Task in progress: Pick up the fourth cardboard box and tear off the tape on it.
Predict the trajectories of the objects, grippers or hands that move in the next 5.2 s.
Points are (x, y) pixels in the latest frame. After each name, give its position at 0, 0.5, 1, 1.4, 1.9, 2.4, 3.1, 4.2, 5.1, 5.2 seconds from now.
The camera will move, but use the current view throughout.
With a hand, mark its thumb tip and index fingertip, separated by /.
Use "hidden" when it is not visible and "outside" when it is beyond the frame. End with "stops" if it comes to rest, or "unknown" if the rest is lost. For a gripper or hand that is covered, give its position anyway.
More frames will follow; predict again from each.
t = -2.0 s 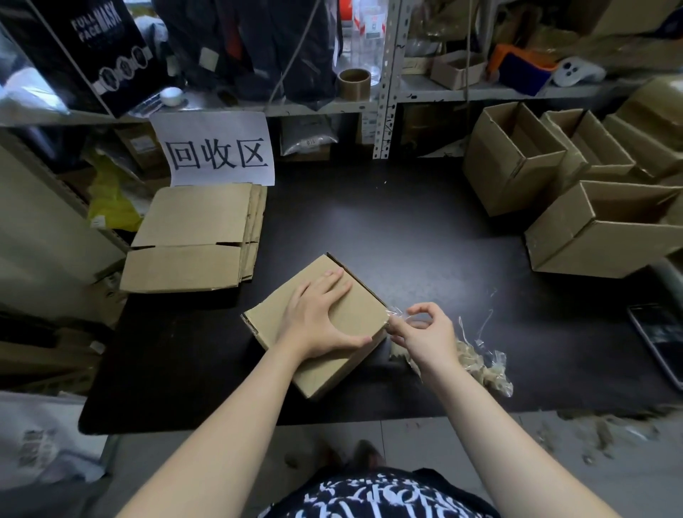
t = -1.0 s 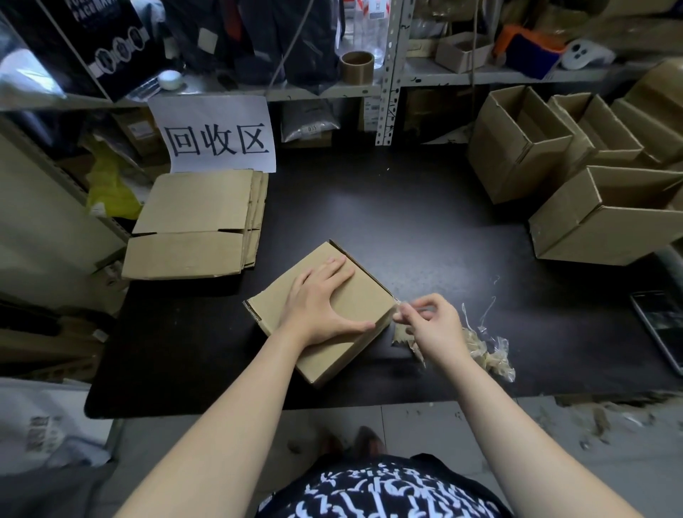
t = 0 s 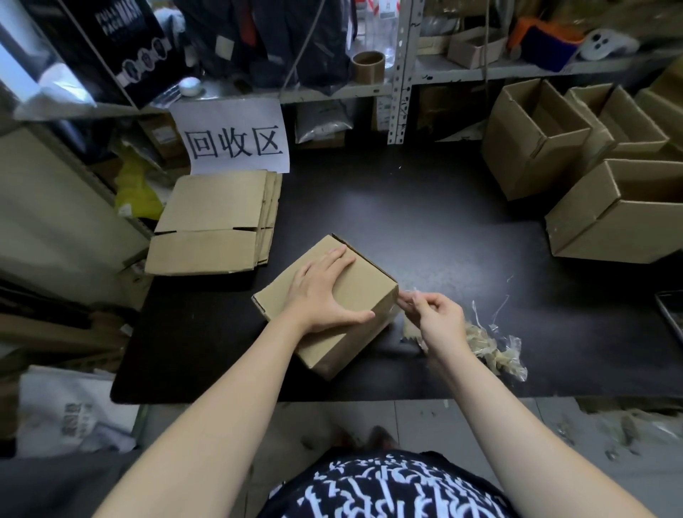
small brown cardboard box: (327, 305) (348, 265) (352, 252) (349, 251) (342, 253) (340, 243) (337, 236) (346, 228) (350, 229) (355, 228)
crumpled piece of clear tape: (401, 296) (401, 239) (370, 261) (366, 263) (352, 278) (335, 280) (317, 247) (255, 191) (278, 198) (278, 198)
left hand: (373, 312)/(353, 252) (379, 255)/(377, 217) (355, 269)/(346, 240) (349, 273)/(339, 247) (340, 276)/(329, 249) (328, 284)/(335, 249) (332, 262)/(340, 249) (303, 237)/(303, 238) (292, 236)/(298, 236) (301, 230)/(303, 232)
right hand: (416, 296)/(407, 302) (406, 235)/(402, 242) (387, 246)/(387, 257) (393, 251)/(394, 265) (376, 256)/(375, 264) (398, 280)/(385, 251) (354, 255)/(343, 231) (341, 241)/(347, 225) (348, 241)/(352, 226) (353, 239)/(357, 223)

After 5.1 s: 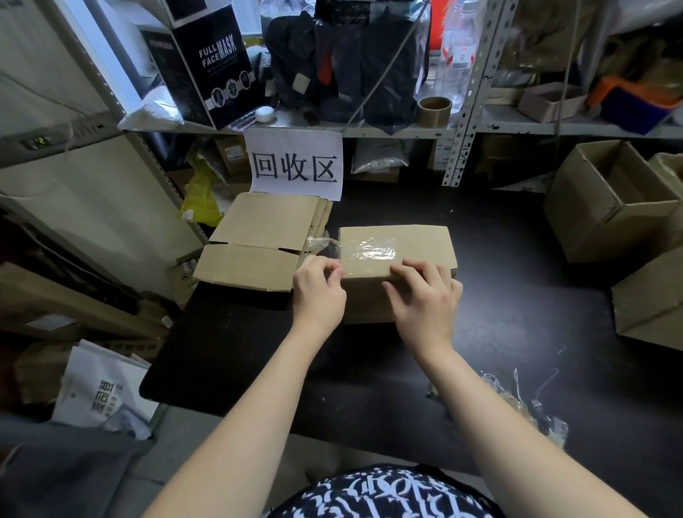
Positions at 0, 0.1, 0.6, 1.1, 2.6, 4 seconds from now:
small brown cardboard box: (393, 271) (398, 272) (406, 279) (419, 284) (363, 308) (364, 311)
left hand: (334, 270)/(340, 270) (343, 266)/(345, 268) (348, 272)/(350, 274) (373, 281)/(370, 285) (389, 325)/(392, 286) (389, 329)/(395, 292)
right hand: (389, 283)/(395, 269) (394, 282)/(400, 267) (399, 286)/(405, 273) (391, 281)/(384, 275) (436, 322)/(437, 294) (406, 316)/(409, 301)

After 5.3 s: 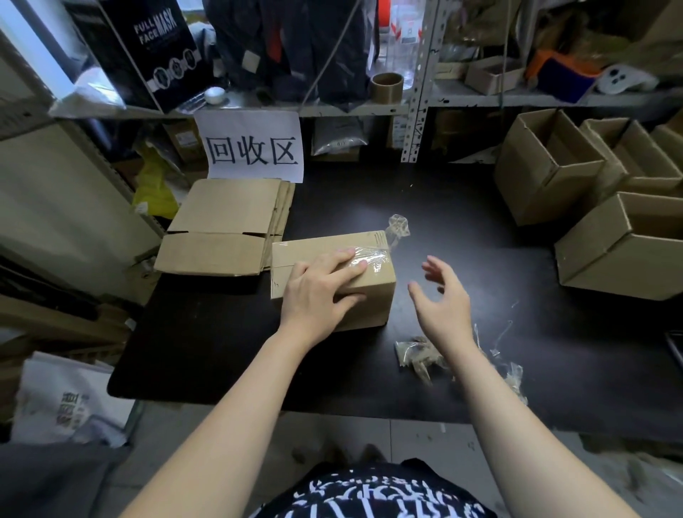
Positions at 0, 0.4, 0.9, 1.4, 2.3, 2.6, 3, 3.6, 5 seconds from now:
small brown cardboard box: (335, 280) (336, 280) (318, 257) (321, 263) (354, 262) (367, 257) (350, 279) (371, 302) (369, 298)
crumpled piece of clear tape: (397, 228) (393, 240) (414, 265) (415, 339) hidden hidden hidden hidden hidden
left hand: (359, 297)/(360, 261) (358, 294)/(364, 261) (344, 245)/(343, 220) (339, 250)/(340, 225) (318, 263)/(313, 241) (344, 271)/(334, 222) (347, 255)/(333, 225) (347, 259)/(337, 236) (355, 253)/(354, 222)
right hand: (411, 284)/(427, 259) (396, 246)/(391, 250) (421, 269)/(416, 274) (429, 352)/(417, 343) (345, 318)/(381, 270) (381, 261)/(404, 239) (393, 256)/(405, 240) (384, 266)/(392, 253) (406, 239)/(407, 241)

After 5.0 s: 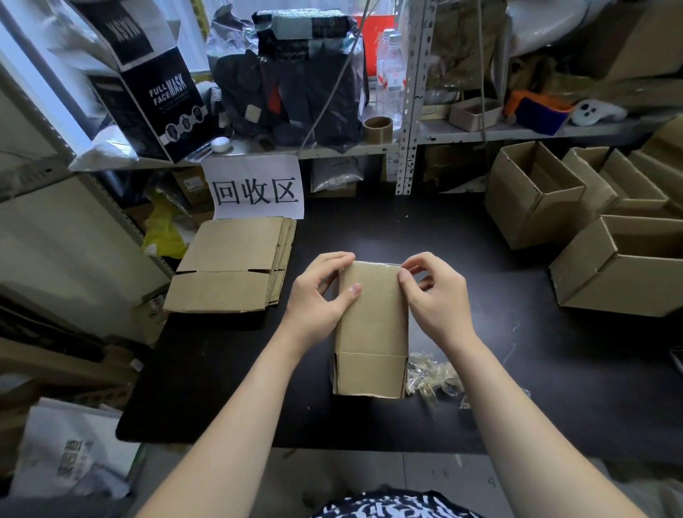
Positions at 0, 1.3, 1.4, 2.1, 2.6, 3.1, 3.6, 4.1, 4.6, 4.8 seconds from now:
small brown cardboard box: (371, 329) (338, 322) (339, 325) (350, 315) (351, 315) (367, 305) (367, 306) (368, 298) (376, 295) (377, 296)
left hand: (355, 286)/(352, 257) (294, 294)/(290, 295) (293, 301)/(291, 306) (290, 310)/(293, 318) (294, 310)/(298, 317) (310, 307)/(316, 314) (336, 317)/(340, 299) (361, 324)/(350, 295) (371, 322)/(358, 293) (375, 322)/(358, 286)
right hand: (402, 271)/(404, 273) (368, 314)/(365, 290) (370, 310)/(365, 288) (383, 321)/(377, 305) (384, 323)/(378, 306) (384, 316)/(378, 289) (383, 314)/(368, 302) (386, 317)/(379, 316) (390, 318)/(390, 313) (384, 315)/(386, 271)

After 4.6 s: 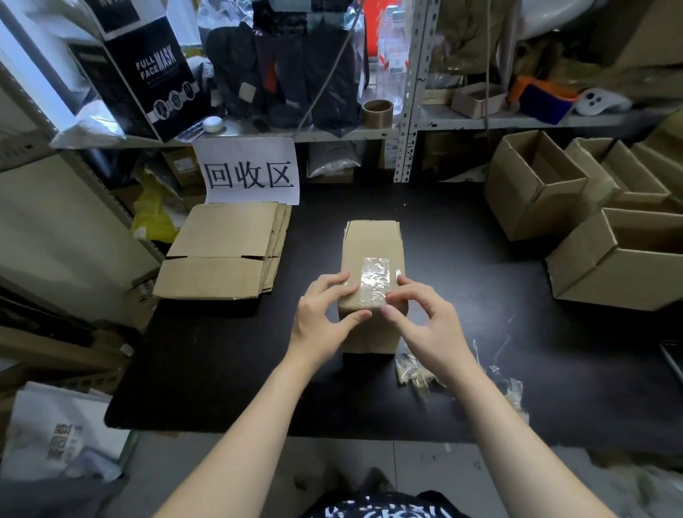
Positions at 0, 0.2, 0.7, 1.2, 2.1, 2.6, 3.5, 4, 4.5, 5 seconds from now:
small brown cardboard box: (374, 285) (374, 286) (384, 286) (380, 279) (380, 279) (380, 274) (380, 271) (387, 268) (399, 262) (409, 258)
strip of clear packing tape: (375, 282) (375, 282) (394, 288) (394, 274) (397, 275) (408, 263) (410, 263) (420, 254) (428, 240) (438, 237)
left hand: (367, 312)/(355, 283) (371, 313)/(355, 276) (386, 317)/(386, 267) (396, 317)/(390, 269) (394, 318)/(390, 269) (396, 298)/(394, 260) (401, 290)/(398, 251) (412, 280)/(405, 243) (400, 280)/(401, 247) (410, 273)/(407, 240)
right hand: (387, 309)/(387, 303) (381, 306)/(384, 260) (406, 316)/(401, 317) (392, 317)/(388, 281) (383, 308)/(397, 298) (414, 294)/(437, 302) (411, 290)/(407, 288) (429, 278)/(424, 277) (443, 265)/(431, 261) (447, 248)/(448, 228)

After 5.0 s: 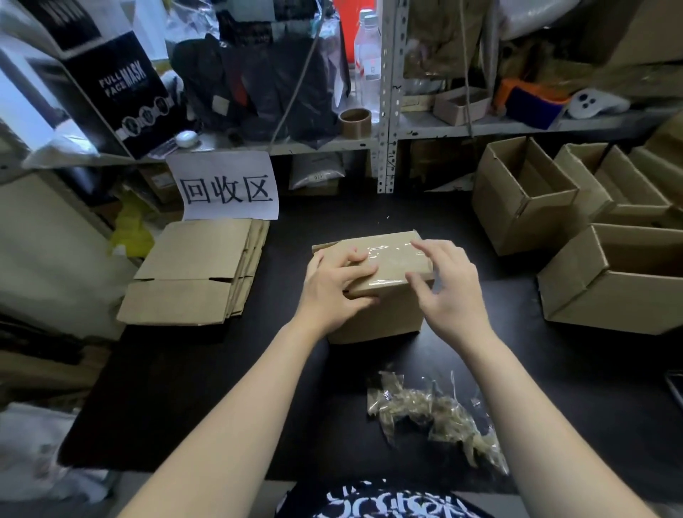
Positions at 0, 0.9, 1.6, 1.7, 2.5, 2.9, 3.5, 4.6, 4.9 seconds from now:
small brown cardboard box: (374, 285) (373, 280) (373, 279) (370, 281) (359, 288) (355, 290) (355, 288) (360, 288) (364, 285)
strip of clear packing tape: (403, 262) (395, 260) (433, 267) (432, 271) (434, 272) (428, 277) (398, 299) (395, 308) (399, 303)
left hand: (376, 300)/(373, 263) (380, 289)/(373, 254) (369, 286)/(369, 249) (361, 286)/(365, 250) (409, 300)/(380, 264) (386, 306)/(370, 264) (383, 307)/(367, 264) (381, 308)/(372, 260) (395, 291)/(385, 259)
right hand: (413, 274)/(413, 252) (388, 276)/(390, 271) (434, 271)/(445, 274) (436, 272)/(445, 274) (429, 280)/(446, 276) (425, 286)/(428, 286) (391, 306)/(389, 305) (390, 315)/(407, 304) (395, 307)/(390, 315)

